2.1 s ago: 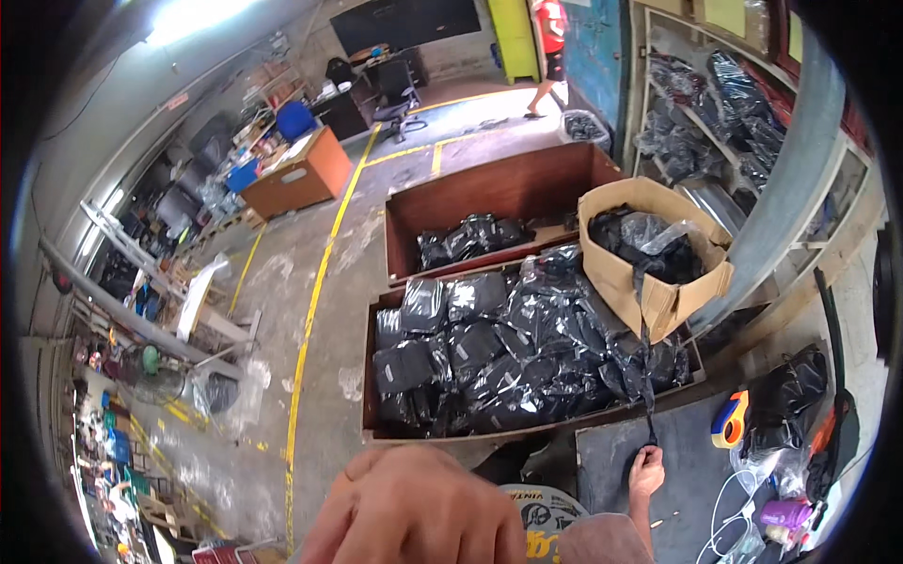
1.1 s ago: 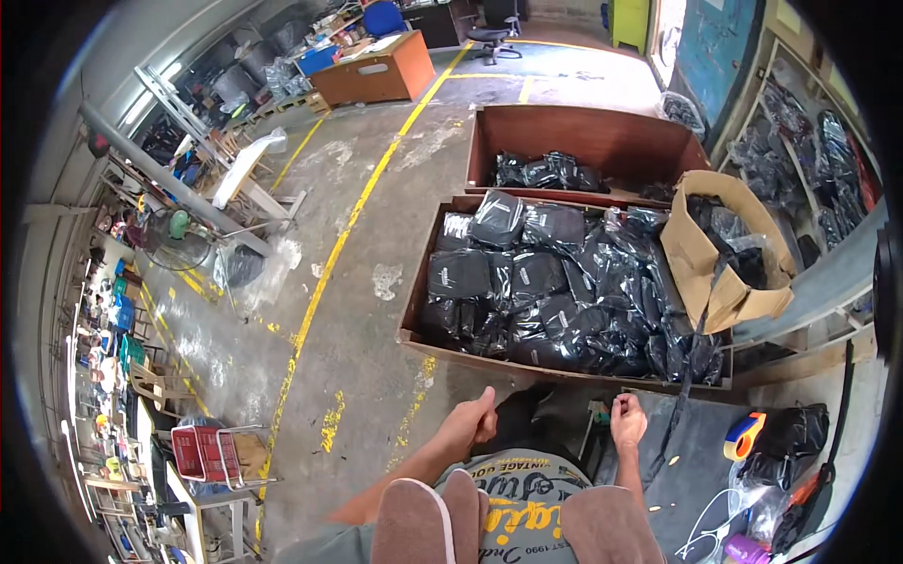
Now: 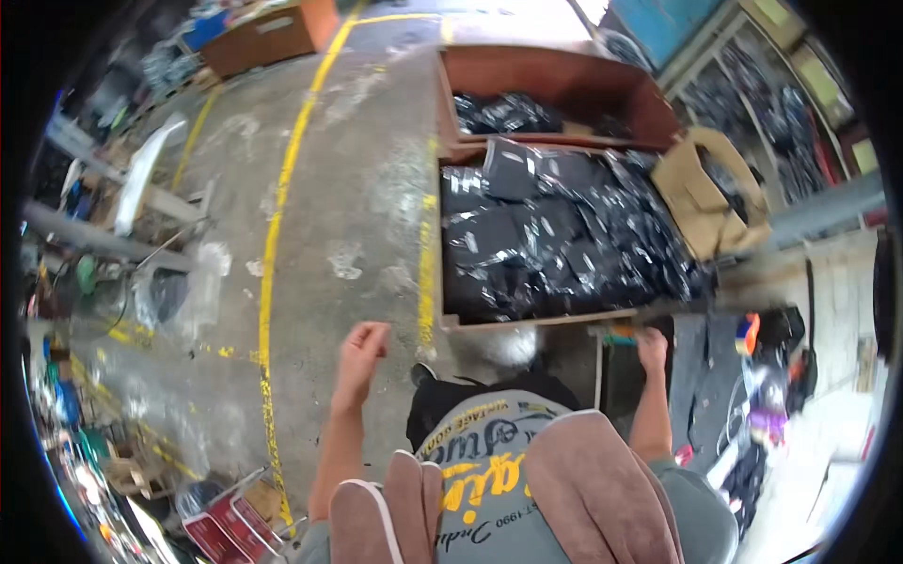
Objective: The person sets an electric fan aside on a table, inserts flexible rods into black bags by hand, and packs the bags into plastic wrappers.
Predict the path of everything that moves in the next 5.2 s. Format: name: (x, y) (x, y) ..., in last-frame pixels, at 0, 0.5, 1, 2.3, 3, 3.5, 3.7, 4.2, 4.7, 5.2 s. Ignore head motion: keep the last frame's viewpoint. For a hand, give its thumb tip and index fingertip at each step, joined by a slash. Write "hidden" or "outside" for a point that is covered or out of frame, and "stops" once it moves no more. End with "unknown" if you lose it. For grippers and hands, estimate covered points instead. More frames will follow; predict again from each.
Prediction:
black pouch in plastic wrapper: hidden hidden hidden (580, 271) (718, 395) (711, 411) (705, 411) (699, 384) (698, 386) hidden
black pouch in plastic wrapper: hidden hidden hidden hidden (744, 386) (760, 416) (760, 416) (760, 416) (737, 413) (750, 415)
black pouch in plastic wrapper: hidden hidden hidden hidden (765, 368) (778, 383) stops
left hand: (390, 327)/(394, 328) (501, 302)/(500, 297) (492, 248)/(487, 228) (587, 252)/(581, 241) (735, 367)/(728, 362) (695, 387)/(709, 383) (677, 355)/(690, 355) (686, 388)/(702, 387) (678, 406)/(695, 405) (730, 372)/(720, 384)
right hand: (643, 336)/(648, 333) (655, 327)/(663, 319) (660, 328)/(670, 324) (656, 326)/(662, 326) (675, 396)/(673, 392) (712, 437)/(714, 434) (717, 424)/(718, 421) (704, 405)/(706, 414) (715, 433)/(708, 441) (718, 441)/(714, 439)

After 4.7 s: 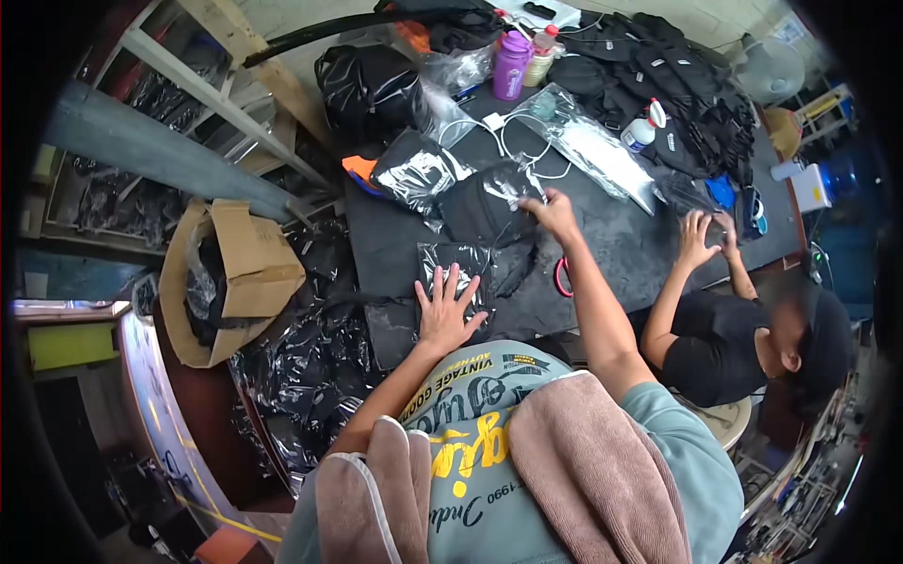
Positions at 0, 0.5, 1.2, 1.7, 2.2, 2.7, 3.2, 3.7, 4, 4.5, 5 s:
black pouch in plastic wrapper: (491, 204) (489, 247) (459, 288) (459, 288) hidden hidden hidden hidden hidden hidden hidden
black pouch in plastic wrapper: (419, 171) (419, 171) (421, 177) (465, 234) (453, 289) (464, 295) (464, 295) (464, 295) (464, 295) hidden hidden
black pouch in plastic wrapper: hidden hidden hidden hidden hidden hidden hidden (314, 394) (309, 396) (366, 304) (465, 266)
left hand: (487, 313)/(484, 275) (422, 275)/(445, 264) (427, 277)/(394, 269) (443, 274)/(399, 236) (443, 310)/(420, 279) (352, 360)/(339, 359) (310, 388)/(317, 395) (301, 405)/(306, 408) (286, 427)/(296, 431) (303, 342)/(313, 352) (273, 333)/(263, 348)
right hand: (528, 199)/(540, 196) (536, 309)/(533, 288) (453, 195)/(471, 165) (446, 196)/(422, 167) (440, 293)/(429, 263) (452, 304)/(450, 266) (451, 300)/(448, 263) (454, 303)/(449, 266) (444, 300)/(442, 265) (454, 290)/(420, 264) (499, 252)/(494, 250)

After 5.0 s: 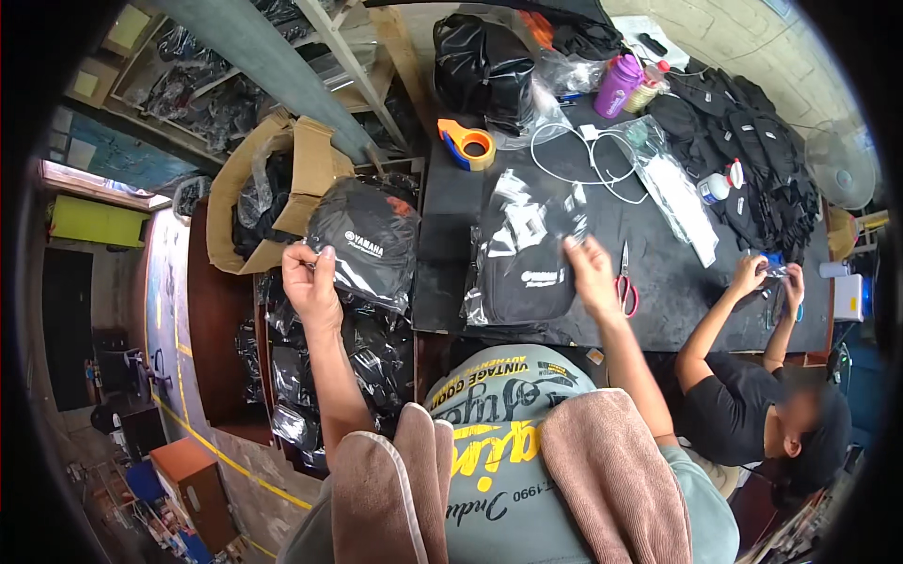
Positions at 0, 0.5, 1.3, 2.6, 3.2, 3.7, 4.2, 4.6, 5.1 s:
black plastic tying strip: (422, 260) (422, 260) (422, 260) (422, 260) (573, 278) (518, 281) (509, 267) (505, 265) (503, 261)
black pouch in plastic wrapper: (364, 243) (475, 274) (526, 267) (516, 247) (526, 267) stops
left hand: (329, 249)/(313, 260) (451, 221)/(444, 194) (494, 230)/(498, 251) (500, 257)/(471, 261) (449, 274)/(449, 263) (513, 281)/(491, 267) (512, 270)/(516, 263) (509, 270)/(504, 267) (503, 265)/(498, 268)
right hand: (567, 242)/(561, 241) (519, 262)/(540, 196) (562, 239)/(571, 251) (539, 258)/(554, 260) (580, 277)/(582, 265) (537, 282)/(542, 281) (523, 257)/(520, 273) (516, 262)/(520, 264) (516, 252)/(520, 252)

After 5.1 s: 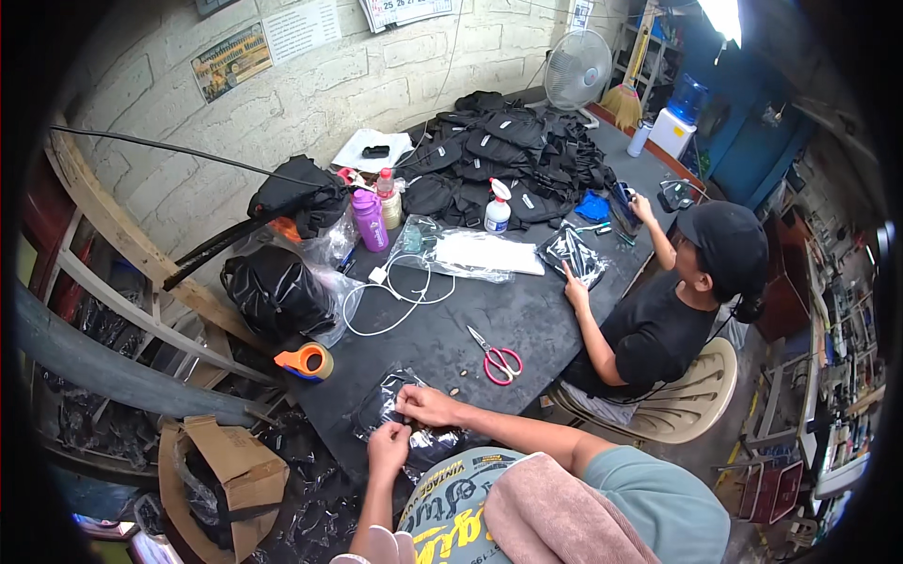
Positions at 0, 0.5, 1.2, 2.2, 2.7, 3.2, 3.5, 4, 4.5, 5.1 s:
left hand: (402, 426)/(401, 431) (383, 416)/(396, 430) (375, 432)/(370, 435) (393, 439)/(394, 439) (396, 438)/(393, 437) (395, 432)/(398, 431) (397, 433)/(398, 433) (397, 434)/(399, 434) (397, 434)/(399, 436) (397, 444)/(398, 445)
right hand: (399, 413)/(404, 408) (397, 440)/(398, 428) (422, 413)/(427, 419) (405, 440)/(401, 434) (401, 440)/(401, 432) (404, 433)/(401, 426) (408, 436)/(410, 430) (405, 434)/(412, 425) (408, 439)/(414, 433) (420, 427)/(427, 422)

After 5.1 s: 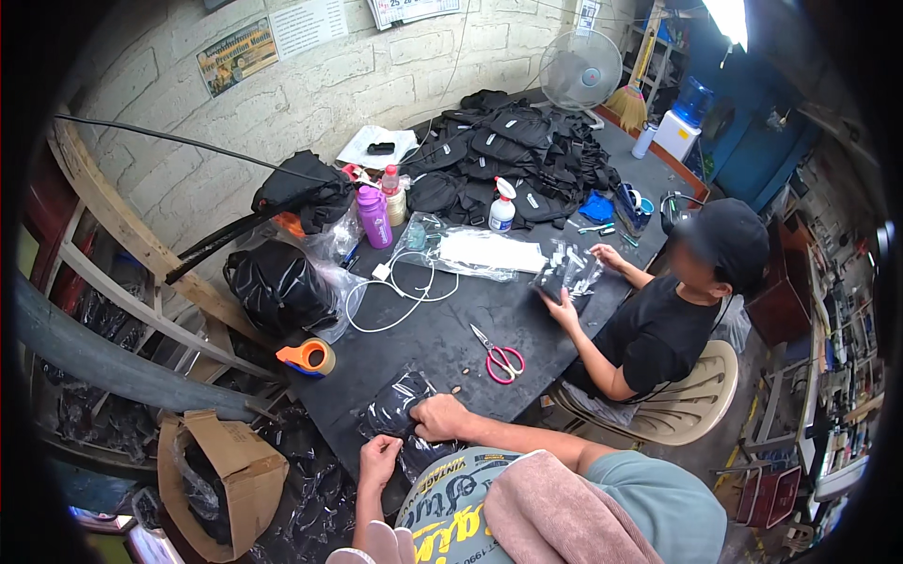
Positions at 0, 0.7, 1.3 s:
red-handled scissors: (499, 358) (495, 353) (447, 422)
left hand: (398, 440)/(398, 441) (388, 422)/(376, 427) (389, 414)/(378, 425)
right hand: (421, 423)/(428, 418) (506, 369)/(511, 356) (464, 426)/(463, 395)

